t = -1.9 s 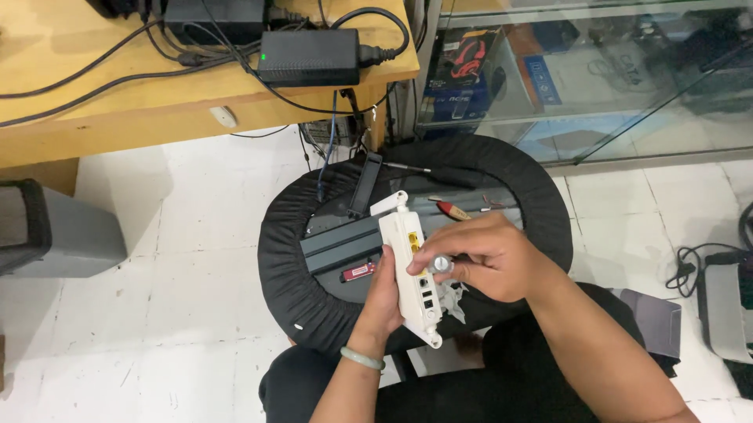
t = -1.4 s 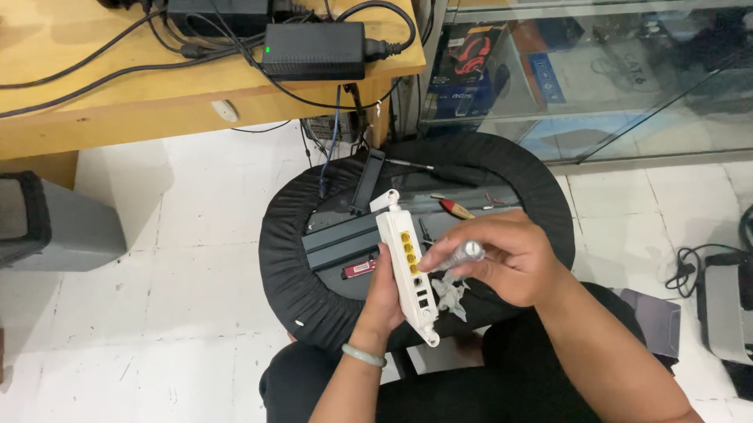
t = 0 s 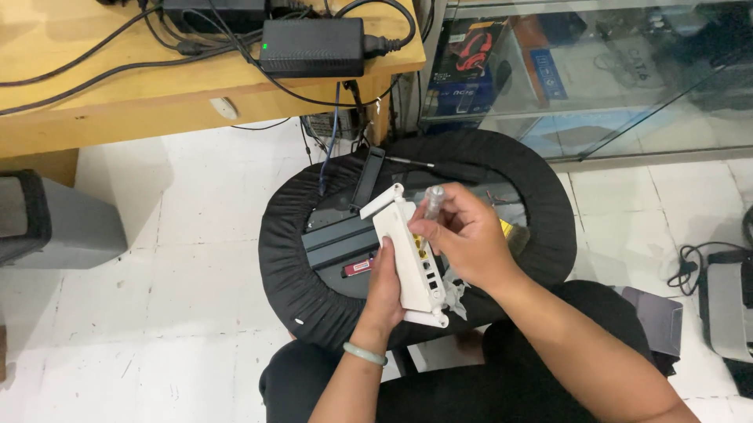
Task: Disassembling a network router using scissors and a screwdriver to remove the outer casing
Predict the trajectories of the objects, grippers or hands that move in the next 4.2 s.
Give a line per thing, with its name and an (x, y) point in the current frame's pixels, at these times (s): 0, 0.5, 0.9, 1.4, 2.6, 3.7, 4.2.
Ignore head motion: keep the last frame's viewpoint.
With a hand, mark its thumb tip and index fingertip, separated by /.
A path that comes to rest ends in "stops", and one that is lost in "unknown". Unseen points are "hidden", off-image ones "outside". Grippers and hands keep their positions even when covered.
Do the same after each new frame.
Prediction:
white network router: (407, 257) (408, 253) (410, 252) (422, 258) (418, 257) stops
clear-handled screwdriver: (431, 211) (432, 212) (448, 215) (453, 210) (451, 201) stops
left hand: (386, 235)/(403, 231) (387, 234)/(402, 228) (385, 234)/(403, 228) (401, 239)/(414, 233) (395, 240)/(408, 236) stops
right hand: (416, 225)/(423, 206) (424, 221)/(429, 208) (429, 228)/(439, 189) (434, 230)/(444, 208) (441, 217)/(449, 197) (438, 212)/(438, 191) (456, 205)/(442, 191)

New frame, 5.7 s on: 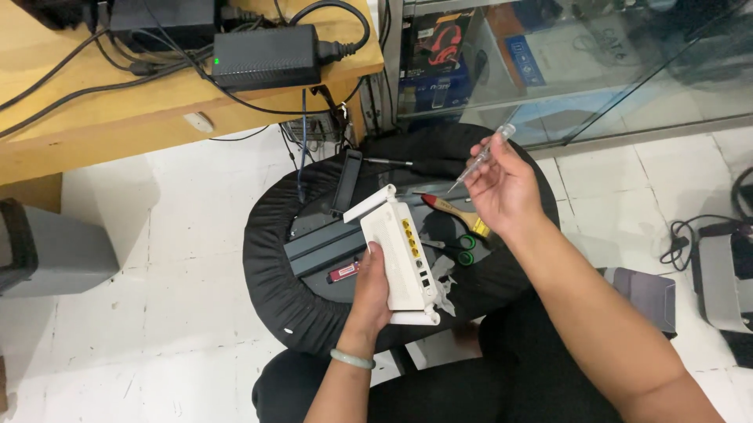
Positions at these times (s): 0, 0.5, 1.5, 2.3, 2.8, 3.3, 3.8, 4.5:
clear-handled screwdriver: (484, 156) (478, 191) (440, 222) (435, 197) (436, 195) (441, 200) (435, 195) (440, 192)
left hand: (371, 241)/(389, 236) (374, 244)/(393, 236) (376, 243)/(390, 233) (379, 243)/(391, 234) (380, 244)/(390, 234) (388, 247)/(398, 238) (380, 245)/(390, 236) (379, 246)/(390, 235)
right hand: (496, 135)/(485, 143) (482, 183)/(477, 173) (424, 231)/(427, 220) (424, 213)/(429, 194) (421, 208)/(425, 184) (420, 213)/(437, 196) (439, 193)/(422, 187) (419, 209)/(431, 175)

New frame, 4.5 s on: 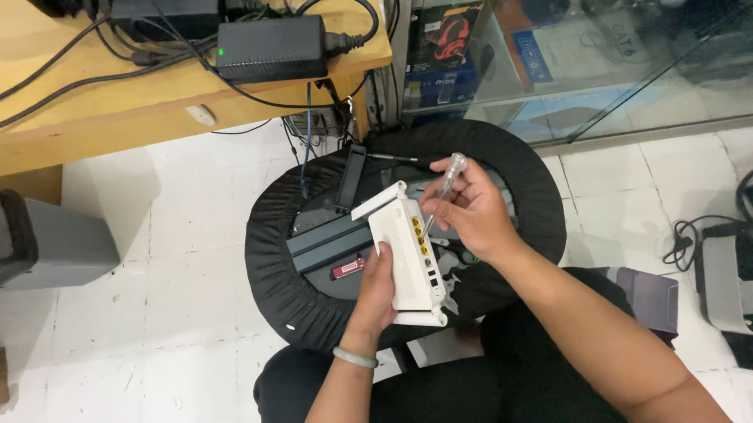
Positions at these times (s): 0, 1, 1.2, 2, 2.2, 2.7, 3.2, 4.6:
clear-handled screwdriver: (445, 188) (444, 187) (445, 187) (446, 190) (467, 182) (450, 190) (454, 192) (449, 205)
right hand: (423, 206)/(436, 170) (449, 180)/(430, 172) (453, 177)/(434, 165) (448, 181)/(439, 174) (480, 163)/(466, 158) (456, 179)/(445, 175) (463, 180)/(449, 178) (435, 215)/(431, 203)

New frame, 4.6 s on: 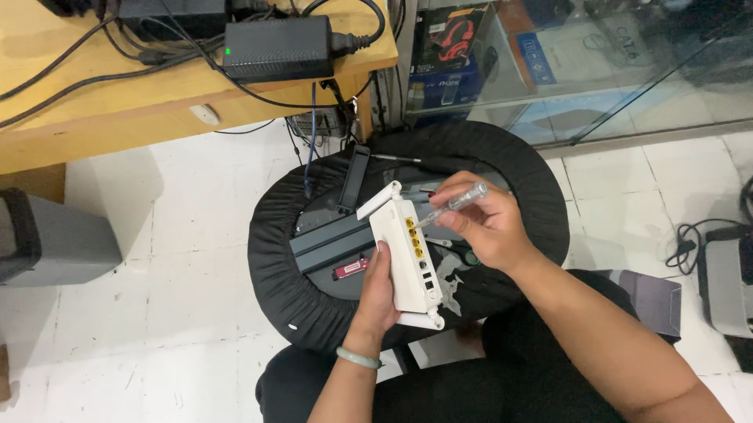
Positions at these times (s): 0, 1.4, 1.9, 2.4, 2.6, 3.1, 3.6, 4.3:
clear-handled screwdriver: (453, 206) (453, 186) (448, 183) (452, 185) stops
right hand: (439, 215)/(435, 203) (436, 198)/(438, 182) (451, 178)/(445, 165) (446, 189)/(447, 174) (442, 190)/(446, 173) (457, 181)/(443, 168) (449, 182)/(443, 174) (446, 184)/(447, 171)

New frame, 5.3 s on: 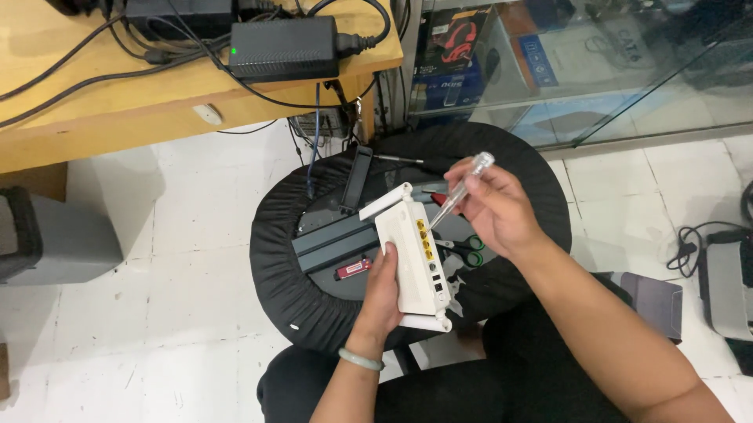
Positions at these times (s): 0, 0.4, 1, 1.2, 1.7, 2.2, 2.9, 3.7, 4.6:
white network router: (411, 258) (411, 258) (414, 256) (421, 258) (413, 258) (409, 260) (408, 268) (402, 271) (411, 262)
clear-handled screwdriver: (462, 189) (464, 191) (459, 184) (474, 189) (462, 190) (469, 184) (466, 208) (452, 234) (452, 179)
right hand: (468, 179)/(451, 172) (452, 194)/(460, 182) (457, 193)/(452, 175) (461, 197)/(465, 181) (454, 202)/(453, 185) (459, 191)/(461, 172) (458, 214)/(458, 195) (448, 241)/(436, 218) (460, 180)/(442, 161)

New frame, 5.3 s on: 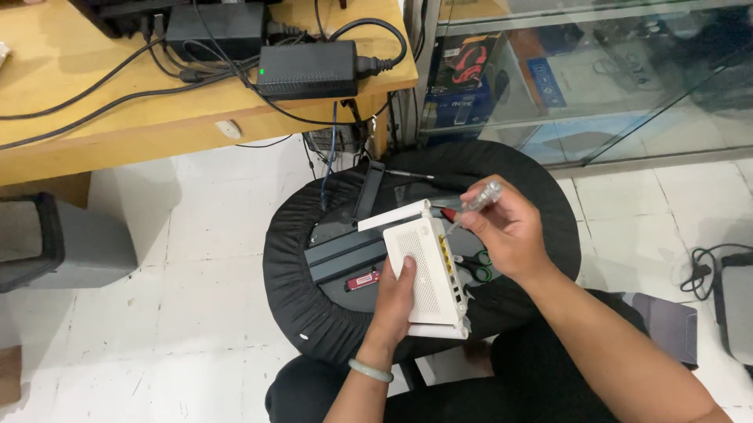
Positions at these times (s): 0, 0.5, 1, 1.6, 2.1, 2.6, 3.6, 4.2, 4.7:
clear-handled screwdriver: (473, 207) (463, 222) (462, 226) (472, 234) (479, 214) (481, 206) (464, 244) stops
left hand: (410, 255)/(406, 242) (410, 254)/(402, 239) (410, 254)/(395, 238) (412, 256)/(399, 239) (406, 254)/(399, 240) (394, 255)/(397, 240) (394, 257)/(406, 243) stops
right hand: (458, 211)/(462, 199) (442, 229)/(458, 215) (435, 224)/(461, 221) (440, 234)/(469, 229) (455, 219)/(473, 216) (475, 209)/(472, 192) (456, 244)/(445, 229) stops

